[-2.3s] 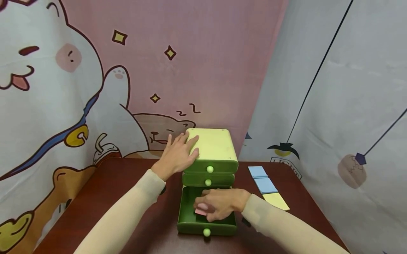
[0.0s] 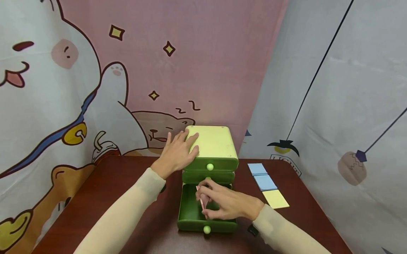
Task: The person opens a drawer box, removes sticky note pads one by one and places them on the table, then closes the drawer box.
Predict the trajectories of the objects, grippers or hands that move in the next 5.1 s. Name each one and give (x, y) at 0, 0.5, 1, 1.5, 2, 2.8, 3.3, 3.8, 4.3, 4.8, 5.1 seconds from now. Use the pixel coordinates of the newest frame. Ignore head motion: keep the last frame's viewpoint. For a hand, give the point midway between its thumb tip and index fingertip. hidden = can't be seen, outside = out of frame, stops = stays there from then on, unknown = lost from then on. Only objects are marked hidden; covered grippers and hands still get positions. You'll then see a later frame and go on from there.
pink sticky note pad: (202, 201) (210, 200) (220, 197) (230, 194) (241, 192) (256, 195) (264, 198) (278, 202) (285, 211) (284, 214) (284, 215)
right hand: (204, 208) (213, 206) (221, 203) (230, 196) (243, 191) (257, 195) (266, 197) (279, 202) (288, 212) (289, 217) (289, 218)

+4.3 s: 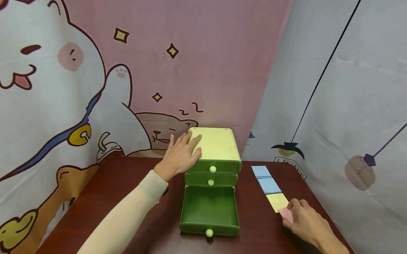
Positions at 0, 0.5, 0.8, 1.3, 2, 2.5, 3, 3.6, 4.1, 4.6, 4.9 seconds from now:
pink sticky note pad: (288, 215) (287, 218) (287, 219) (286, 218) (290, 221) (294, 223) stops
right hand: (292, 216) (292, 221) (292, 222) (287, 217) (270, 203) (254, 200) (235, 212) (218, 229) (211, 239) (211, 240) (212, 236)

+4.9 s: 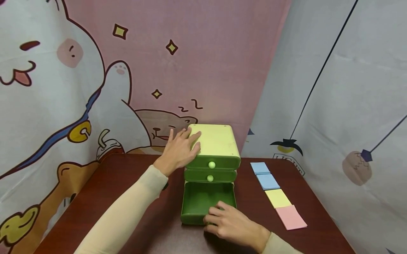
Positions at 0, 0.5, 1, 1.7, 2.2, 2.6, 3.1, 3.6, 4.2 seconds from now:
green drawer with round knob: (209, 204) (209, 201) (210, 197) (210, 191) (209, 188) stops
right hand: (211, 231) (212, 225) (215, 215) (215, 203) (213, 198) (213, 197) (213, 197) (212, 199) (213, 201)

